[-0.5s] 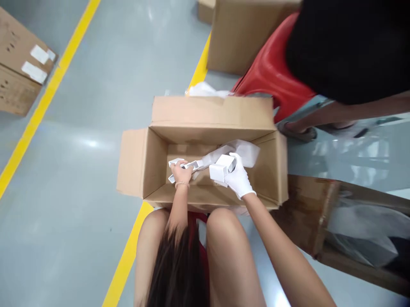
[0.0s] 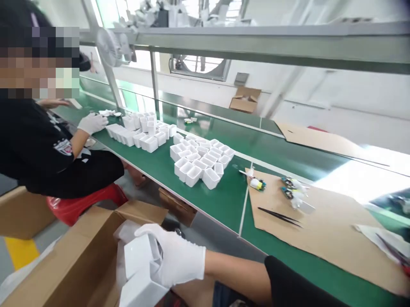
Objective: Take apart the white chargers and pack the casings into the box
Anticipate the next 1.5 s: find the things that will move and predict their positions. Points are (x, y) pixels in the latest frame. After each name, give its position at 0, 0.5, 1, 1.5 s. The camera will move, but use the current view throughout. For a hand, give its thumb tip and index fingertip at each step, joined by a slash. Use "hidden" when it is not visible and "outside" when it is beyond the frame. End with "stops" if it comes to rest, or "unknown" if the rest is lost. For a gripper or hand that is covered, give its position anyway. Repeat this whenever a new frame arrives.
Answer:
bunch of white charger casings: outside (190, 252) (251, 196) (257, 194)
small bunch of white charger casings: (142, 273) (251, 158) (238, 155) (239, 158)
right hand: (146, 289)/(137, 236) (258, 164)/(250, 142) (238, 150)/(236, 149) (252, 153)/(245, 143)

